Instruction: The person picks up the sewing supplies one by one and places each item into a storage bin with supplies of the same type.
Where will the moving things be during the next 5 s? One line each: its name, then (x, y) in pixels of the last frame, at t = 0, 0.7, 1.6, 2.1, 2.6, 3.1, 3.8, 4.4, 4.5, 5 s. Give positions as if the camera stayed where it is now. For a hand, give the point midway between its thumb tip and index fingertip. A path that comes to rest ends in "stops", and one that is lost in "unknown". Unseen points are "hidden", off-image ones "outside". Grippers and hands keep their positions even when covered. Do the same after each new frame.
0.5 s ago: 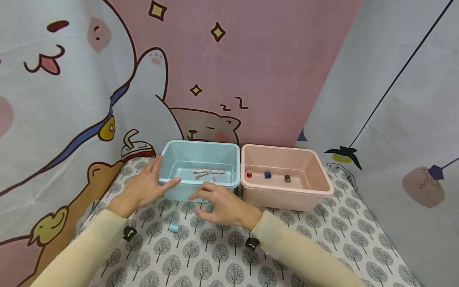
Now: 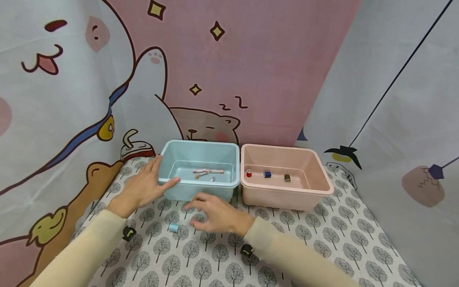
light blue thread spool: (174, 228) (174, 228) (174, 228) (174, 228) (174, 227) (176, 227) (187, 224) (200, 214) (201, 213) (210, 205)
right hand: (191, 217) (183, 225) (174, 231) (175, 230) (177, 230) (179, 231) (189, 228) (202, 217) (204, 215) (213, 206)

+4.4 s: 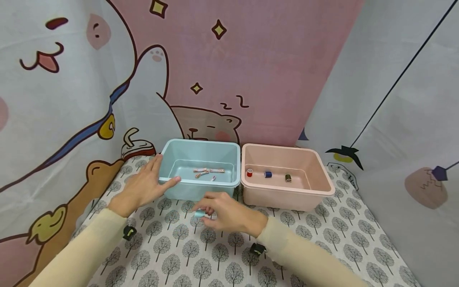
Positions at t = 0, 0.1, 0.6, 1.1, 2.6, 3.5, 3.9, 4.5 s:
light blue thread spool: (200, 214) (202, 213) (210, 205) (223, 193) (257, 160) (268, 150) (268, 152) (266, 154)
right hand: (202, 216) (204, 214) (213, 206) (226, 197) (263, 160) (272, 152) (271, 153) (269, 156)

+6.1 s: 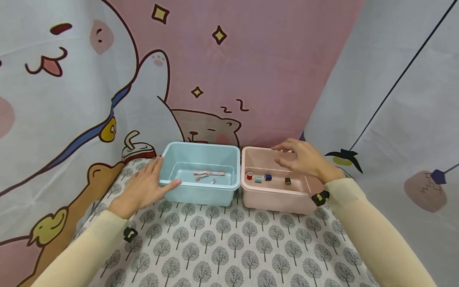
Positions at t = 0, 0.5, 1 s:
right hand: (279, 155) (287, 166) (293, 176)

